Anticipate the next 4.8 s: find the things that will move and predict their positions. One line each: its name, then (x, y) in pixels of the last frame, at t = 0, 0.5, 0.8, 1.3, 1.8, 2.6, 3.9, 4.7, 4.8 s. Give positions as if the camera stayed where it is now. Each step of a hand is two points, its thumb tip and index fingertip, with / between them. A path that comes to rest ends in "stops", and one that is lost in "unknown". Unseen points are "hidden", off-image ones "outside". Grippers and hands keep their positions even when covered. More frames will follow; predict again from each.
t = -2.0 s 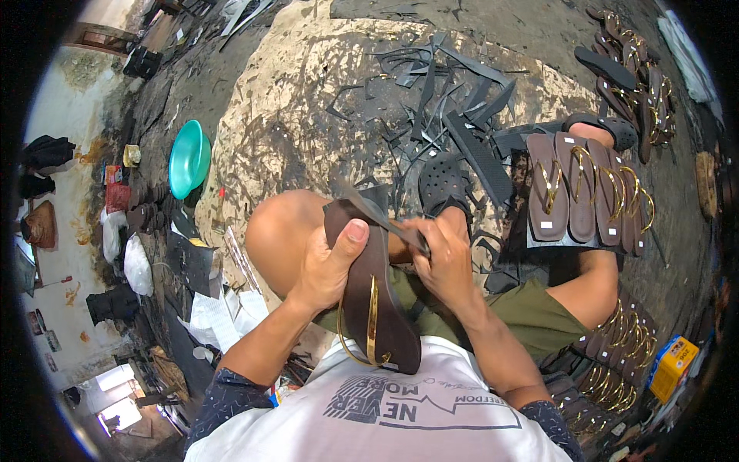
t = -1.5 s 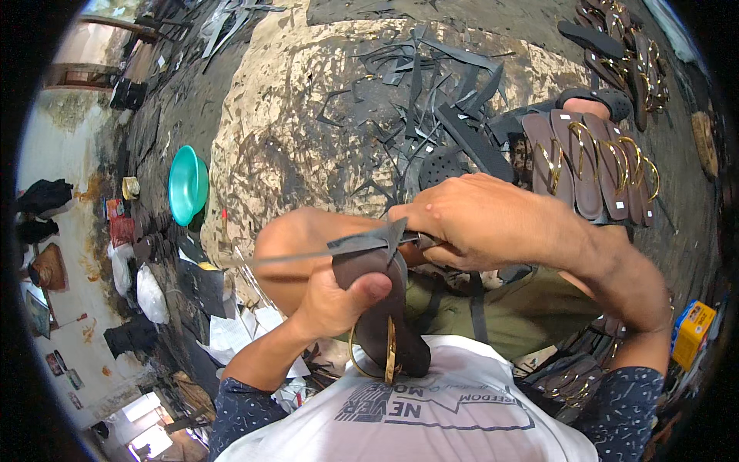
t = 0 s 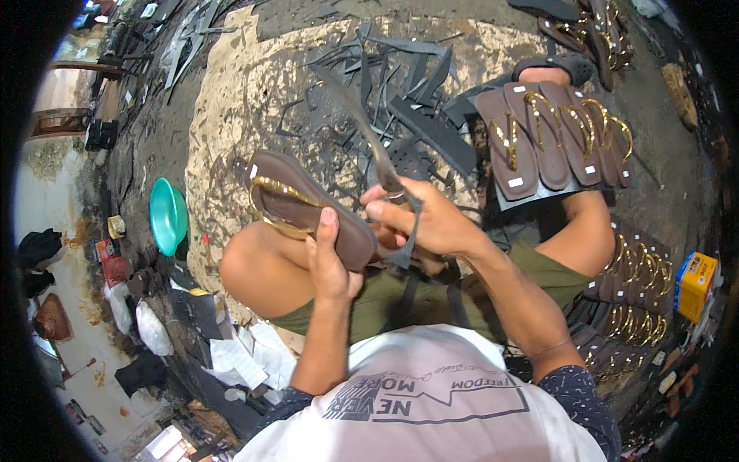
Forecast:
long knife with wooden handle: (375, 150) (597, 125) (576, 209) (526, 227) (504, 180) (455, 100) (305, 277) (383, 218) (384, 228)
brown sandal with gold straps: (506, 144) (506, 144) (497, 144) (504, 140) (483, 147) (423, 165) (330, 318) (280, 189) (286, 208)
brown sandal with gold straps: (572, 133) (570, 131) (569, 130) (584, 142) (565, 140) (575, 138) hidden hidden hidden
gray rubber sheet with attached sandals: (558, 141) (558, 141) (550, 138) (549, 145) (545, 151) (566, 132) stops
left hand: (327, 212)/(339, 207) (498, 147)/(478, 142) (491, 128)/(490, 137) (494, 111)/(490, 125) (473, 123)/(464, 131) (388, 160)/(405, 179) (368, 291)/(375, 289) (285, 190)/(301, 184) (284, 201)/(306, 193)
right hand: (366, 217)/(367, 207) (574, 137)/(560, 117) (558, 236)/(556, 219) (519, 260)/(530, 250) (486, 197)/(482, 181) (443, 107)/(431, 122) (392, 259)/(368, 238) (386, 240)/(379, 210) (396, 246)/(389, 222)

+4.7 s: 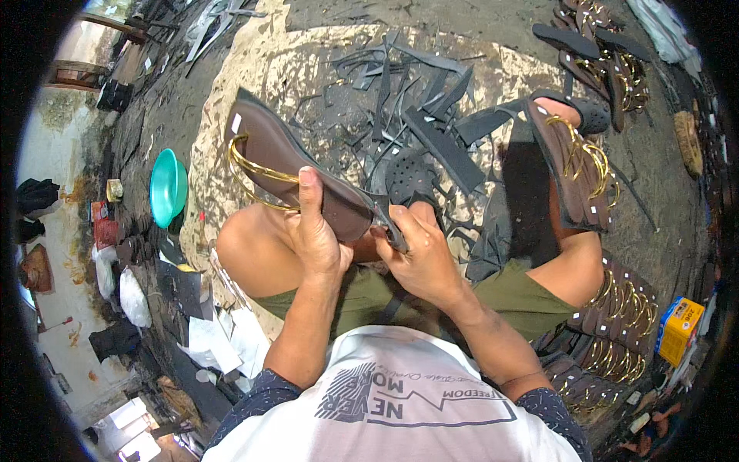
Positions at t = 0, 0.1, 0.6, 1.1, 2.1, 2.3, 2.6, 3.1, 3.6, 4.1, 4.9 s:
long knife with wooden handle: (387, 219) (386, 230) (346, 235) (322, 94) (298, 202) (332, 208) (384, 257) (340, 258) (401, 253) (358, 224) (662, 180)
brown sandal with gold straps: (298, 171) (300, 191) (302, 208) (299, 211) (329, 287) (321, 276) (346, 300) (375, 304) (319, 215) (308, 226) hidden
left hand: (299, 174)/(314, 172) (295, 185)/(317, 182) (300, 221)/(324, 216) (311, 237)/(320, 219) (297, 229)/(306, 215) (315, 235)/(316, 218) (361, 288)/(358, 259) (395, 302)/(392, 265) (302, 206)/(330, 198) (315, 229)/(334, 215) (551, 193)/(540, 192)
right hand: (386, 241)/(385, 211) (394, 250)/(391, 225) (379, 255)/(375, 237) (299, 127)/(309, 125) (341, 235)/(339, 210) (361, 237)/(352, 213) (440, 273)/(423, 251) (408, 276)/(386, 248) (414, 265)/(411, 232) (372, 243)/(358, 218) (650, 168)/(631, 139)

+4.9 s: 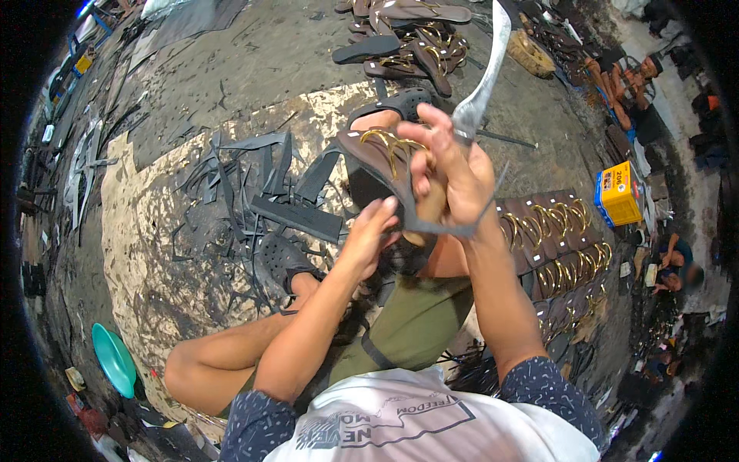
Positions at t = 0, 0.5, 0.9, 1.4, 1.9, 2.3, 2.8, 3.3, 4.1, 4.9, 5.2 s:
long knife with wooden handle: (465, 125) (407, 206) (350, 242) (333, 250) (260, 201) (239, 217) (290, 352) (184, 342) (224, 369) (290, 319) (282, 329)
brown sandal with gold straps: (375, 162) (292, 227) (291, 230) (280, 228) (267, 239) (234, 291) (245, 382) (234, 384) (229, 386) (210, 342) (214, 347)
brown sandal with gold straps: hidden (322, 205) (319, 202) (314, 201) (299, 211) stops
brown sandal with gold straps: hidden (347, 181) (339, 174) (330, 173) (313, 187) stops
gray rubber sheet with attached sandals: (390, 159) (346, 187) (339, 183) (322, 183) stops
left hand: (390, 202)/(388, 203) (315, 233)/(309, 223) (289, 225)/(309, 229) (285, 227)/(306, 226) (268, 246)/(291, 247) (249, 323)/(253, 305) (196, 352)/(214, 340) (198, 362)/(208, 342) (252, 376)/(255, 351) (197, 344)/(221, 315) (216, 353)/(238, 325)
right hand: (439, 128)/(418, 113) (395, 238)/(394, 213) (366, 270)/(371, 255) (324, 247)/(328, 237) (281, 201)/(285, 189) (237, 256)/(242, 254) (319, 361)/(301, 344) (246, 346)/(221, 324) (280, 335)/(251, 327) (305, 336)/(302, 317) (317, 330)/(297, 314)

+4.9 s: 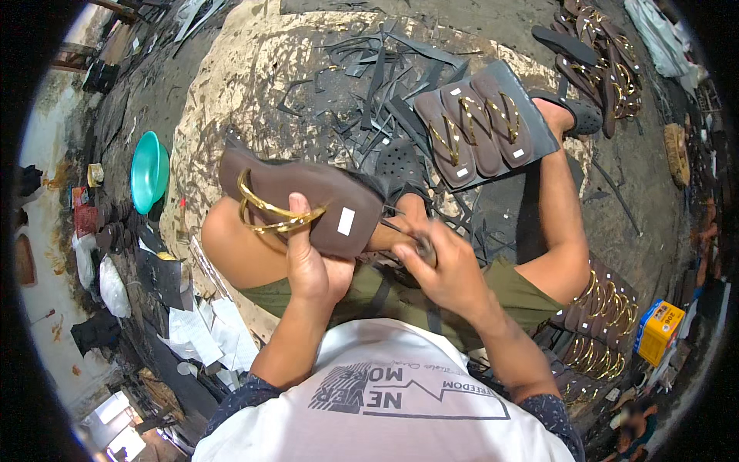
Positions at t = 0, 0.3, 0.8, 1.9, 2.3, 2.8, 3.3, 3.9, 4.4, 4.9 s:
long knife with wooden handle: (398, 229) (376, 231) (300, 212) (350, 225) (294, 212) (299, 242) (399, 189) (353, 194) (603, 111) (541, 197)
brown sandal with gold straps: (303, 202) (303, 208) (292, 213) (312, 270) (319, 286) (342, 295) (291, 165) (332, 191) (628, 47) hidden
brown sandal with gold straps: (445, 139) (445, 139) (445, 139) (445, 139) (445, 139) (445, 139) (445, 139) (445, 139) (445, 139) (431, 133)
left hand: (278, 195)/(324, 179) (294, 216)/(331, 200) (300, 240)/(331, 218) (286, 202)/(316, 212) (310, 243)/(328, 241) (354, 270)/(361, 256) (297, 173)/(302, 153) (319, 198)/(327, 194) (426, 147)/(426, 152) (437, 130)/(425, 137)
right hand: (401, 254)/(412, 233) (409, 254)/(405, 227) (350, 228)/(340, 205) (370, 251)/(372, 224) (372, 234)/(358, 205) (386, 225)/(356, 212) (402, 212)/(397, 175) (360, 213)/(360, 192) (579, 98)/(555, 96) (524, 221)/(527, 209)

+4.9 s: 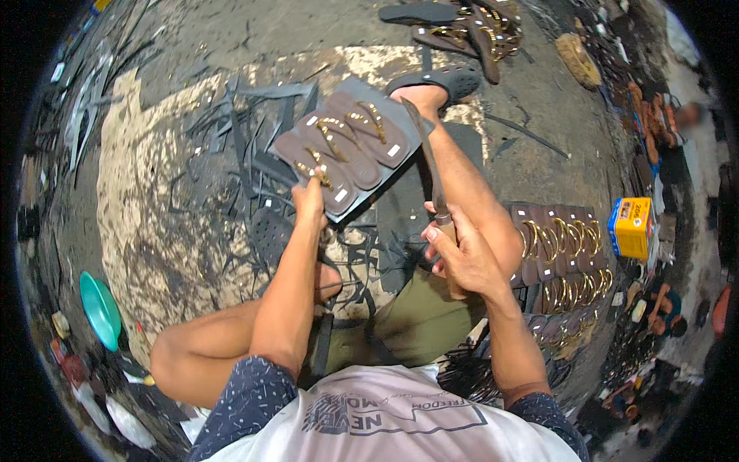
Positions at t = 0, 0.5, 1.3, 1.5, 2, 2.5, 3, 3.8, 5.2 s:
long knife with wooden handle: (438, 196) (382, 224) (311, 217) (288, 214) (226, 208) (236, 311) (230, 356) (283, 299) (271, 311)
brown sandal with gold straps: (315, 173) (316, 190) (300, 205) (289, 201) (251, 313) (244, 385) (262, 395) (199, 316) (230, 363)
brown sandal with gold straps: (341, 150) (341, 156) (324, 180) stops
gray rubber sheet with attached sandals: (352, 148) (353, 149) (333, 172) stops
left hand: (319, 168)/(314, 177) (311, 171)/(321, 184) (297, 191)/(316, 201) (284, 193)/(304, 202) (198, 278)/(228, 255) (219, 354)/(245, 324) (265, 373)/(284, 354) (196, 314)/(214, 292) (172, 320)/(195, 306)
right hand: (427, 231)/(429, 213) (381, 243)/(399, 234) (320, 180)/(320, 166) (289, 166)/(295, 159) (240, 278)/(247, 251) (294, 314)/(269, 297) (288, 329)/(262, 315) (308, 304)/(288, 285) (270, 344)/(261, 316)

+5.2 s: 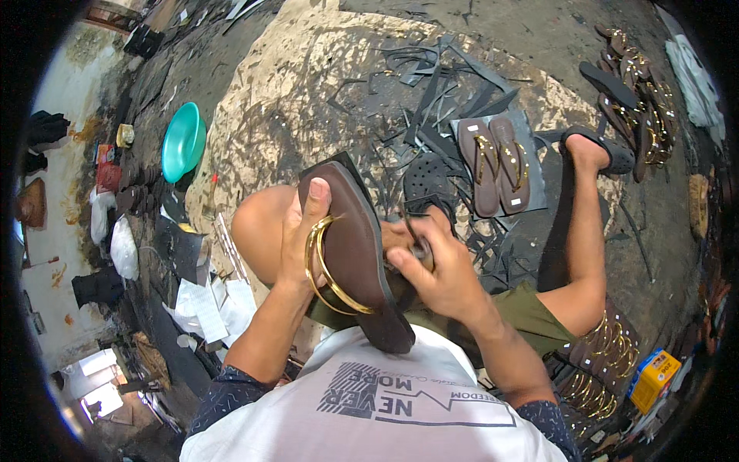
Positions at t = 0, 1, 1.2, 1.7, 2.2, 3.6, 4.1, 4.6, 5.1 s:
long knife with wooden handle: (413, 234) (406, 253) (389, 260) (416, 227) (428, 227) (589, 218) (512, 227) (494, 218) hidden
brown sandal with gold straps: (350, 254) (374, 288) (380, 303) (402, 286) (337, 172) hidden hidden hidden hidden
brown sandal with gold straps: (480, 167) (480, 167) (480, 167) (480, 167) (480, 167) (478, 162) (473, 168) (475, 169) (466, 160)
gray rubber sheet with attached sandals: (501, 164) (501, 164) (501, 164) (501, 164) (501, 164) (500, 164) (507, 165) (516, 173) (516, 172)
left hand: (315, 178)/(340, 183) (386, 273)/(382, 247) (406, 293)/(401, 264) (384, 279)/(400, 249) (324, 182)/(357, 167) (496, 186)/(459, 178) (476, 160)/(475, 174) (478, 167)/(483, 180) (464, 171)/(475, 188)
right hand: (390, 262)/(398, 233) (457, 275)/(448, 251) (452, 281)/(441, 257) (450, 257)/(427, 222) (414, 248)/(426, 205) (562, 222)/(565, 206) (517, 259)/(520, 257) (492, 208)/(496, 193) (485, 149)/(488, 143)

